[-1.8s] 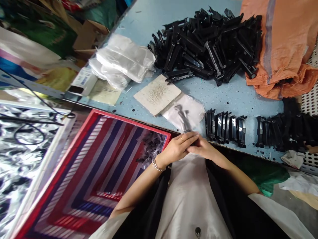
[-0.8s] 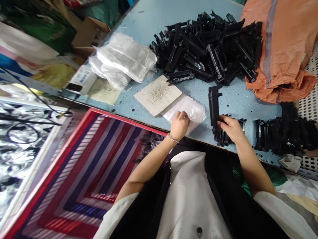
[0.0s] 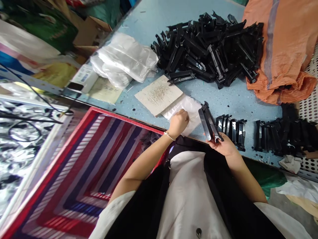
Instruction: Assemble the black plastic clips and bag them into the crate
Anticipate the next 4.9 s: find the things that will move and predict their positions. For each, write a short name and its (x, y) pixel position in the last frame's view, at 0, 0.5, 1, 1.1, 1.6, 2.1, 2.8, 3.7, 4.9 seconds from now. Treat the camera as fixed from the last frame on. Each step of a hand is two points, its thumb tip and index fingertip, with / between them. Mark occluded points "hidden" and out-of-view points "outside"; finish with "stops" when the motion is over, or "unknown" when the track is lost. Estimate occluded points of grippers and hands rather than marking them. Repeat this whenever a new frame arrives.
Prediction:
black plastic clip pair: (209, 123) (201, 125) (204, 126) (205, 124) (198, 125) (194, 120) hidden hidden hidden
black plastic clip pair: (222, 126) (222, 126) (222, 126) (222, 126) (222, 126) (222, 126) (215, 131) (206, 126) (206, 130)
left hand: (188, 119)/(188, 121) (186, 117)/(182, 115) (181, 113)/(179, 111) (180, 113)/(181, 112) (182, 114)/(183, 115) (188, 129)/(198, 117) unknown
right hand: (211, 136)/(210, 137) (212, 140)/(206, 137) (209, 138)/(204, 136) (211, 140)/(205, 136) (208, 137)/(199, 135) (197, 127)/(194, 130) (222, 120)/(215, 120) (210, 137)/(206, 137) (207, 139)/(202, 141)

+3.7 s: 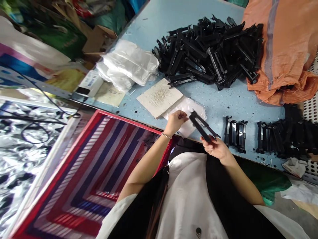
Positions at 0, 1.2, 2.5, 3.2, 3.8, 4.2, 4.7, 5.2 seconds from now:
black plastic clip pair: (204, 127) (204, 131) (148, 154) hidden hidden hidden hidden hidden
clear plastic bag: (188, 116) (189, 116) (146, 153) hidden hidden hidden hidden hidden
black plastic clip pair: (231, 131) (231, 131) (228, 131) (219, 125) (209, 124) (199, 126) (193, 122) (158, 150)
clear plastic bag: hidden hidden (186, 116) (189, 115) (187, 116) (189, 116) (192, 119) (155, 151)
left hand: (187, 119)/(185, 116) (184, 119)/(188, 116) (155, 155)/(152, 155) (190, 120)/(189, 122) (188, 118)/(184, 115) (180, 118)/(188, 113) (196, 148)/(204, 137) (165, 152)/(163, 152)
right hand: (209, 138)/(206, 138) (206, 140)/(202, 142) (228, 132)/(228, 124) (221, 134)/(220, 130) (212, 133)/(209, 134) (202, 132)/(196, 134) (199, 139)/(197, 135) (245, 130)/(235, 125)

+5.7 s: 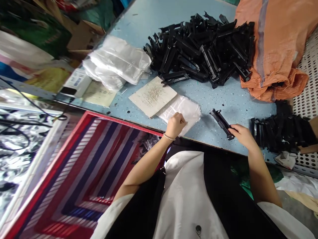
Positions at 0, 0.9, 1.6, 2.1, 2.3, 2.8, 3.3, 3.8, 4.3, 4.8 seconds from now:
black plastic clip pair: (222, 124) (193, 125) (148, 156) (151, 146) hidden hidden hidden hidden hidden hidden
clear plastic bag: (183, 114) (182, 116) (140, 160) (149, 150) hidden hidden hidden hidden hidden hidden
black plastic clip pair: (209, 62) (209, 62) (209, 62) (212, 60) (215, 65) (223, 107) (229, 114) (226, 115) (216, 110) (224, 128)
black plastic clip pair: hidden hidden hidden hidden hidden (230, 77) (230, 77) (230, 77) (230, 77) (223, 81)
left hand: (186, 122)/(185, 124) (182, 123)/(189, 115) (153, 160)/(155, 157) (169, 143)/(163, 149) (182, 138)/(185, 138) (219, 116)/(213, 100) (222, 122)/(221, 104) (221, 122)/(217, 106) (213, 110)/(209, 104) (218, 126)/(220, 118)
right hand: (227, 129)/(226, 130) (194, 131)/(192, 133) (198, 135)/(194, 132) (211, 76)/(215, 77) (216, 73)/(220, 76) (229, 112)/(227, 113) (224, 116)/(229, 118) (222, 119)/(230, 120) (210, 131)/(214, 135) (226, 87)/(220, 80)

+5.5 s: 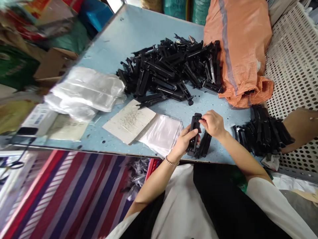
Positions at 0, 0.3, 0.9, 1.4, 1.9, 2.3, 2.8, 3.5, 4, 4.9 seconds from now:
black plastic clip pair: (194, 133) (186, 127) (202, 144) (205, 147) stops
black plastic clip pair: (212, 87) (212, 87) (212, 85) (192, 118) (185, 134) (189, 136) (199, 144) stops
black plastic clip pair: hidden hidden hidden (213, 76) (213, 76) (213, 76) (215, 79) (190, 130) (179, 134) hidden
black plastic clip pair: hidden hidden hidden hidden hidden hidden hidden (207, 85) (207, 85) (190, 128)
left hand: (199, 129)/(199, 131) (190, 120)/(192, 123) (197, 138)/(196, 131) (195, 117)/(197, 116) (189, 122)/(193, 122) (190, 132)/(186, 125) (191, 131)/(187, 121) (193, 127)/(189, 118) (180, 131)/(182, 132) (195, 126)/(197, 123)
right hand: (199, 118)/(201, 118) (194, 138)/(195, 132) (217, 89)/(220, 84) (204, 128)/(202, 128) (194, 136)/(196, 135) (194, 119)/(193, 123) (220, 90)/(216, 92) (197, 118)/(197, 124) (197, 112)/(196, 117) (207, 122)/(203, 120)

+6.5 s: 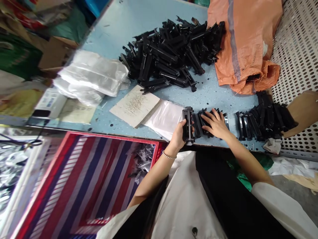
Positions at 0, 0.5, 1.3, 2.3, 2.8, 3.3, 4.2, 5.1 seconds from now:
black plastic clip pair: (197, 125) (197, 125) (197, 125) (197, 125) (197, 125) (196, 123) (190, 127) (159, 135)
black plastic clip pair: (188, 125) (188, 139) (178, 131) (162, 129) (169, 127) hidden hidden hidden
clear plastic bag: (165, 118) (165, 118) (168, 118) (158, 123) (166, 123) hidden hidden hidden
clear plastic bag: hidden hidden hidden hidden hidden (167, 120) (169, 119) (161, 132)
left hand: (185, 118)/(192, 118) (180, 126)/(187, 133) (161, 123)/(165, 122) (168, 149)/(168, 138) (173, 147)/(174, 139) unknown
right hand: (203, 126)/(201, 116) (201, 136)/(198, 133) (185, 139)/(184, 141) (178, 130)/(176, 125) (174, 140)/(172, 141) (198, 132)/(200, 125) (194, 133)/(193, 136) (188, 135)/(185, 130)

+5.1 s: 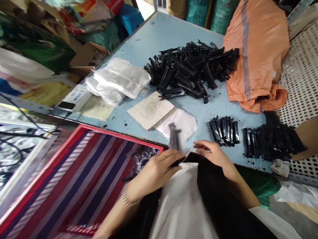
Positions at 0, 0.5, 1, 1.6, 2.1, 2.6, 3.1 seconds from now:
black plastic clip pair: hidden (199, 133) (209, 130) (211, 130) (193, 131) (165, 156) (143, 171)
clear plastic bag: hidden (177, 127) (177, 127) (181, 127) (180, 124) (165, 154) (140, 178)
clear plastic bag: hidden hidden hidden hidden hidden (208, 129) (180, 126)
right hand: (199, 144)/(196, 138) (205, 137)/(200, 134) (216, 138)/(206, 137) (212, 139)/(214, 137) (196, 137)/(193, 143) (205, 138)/(203, 132) (193, 126)/(190, 119)

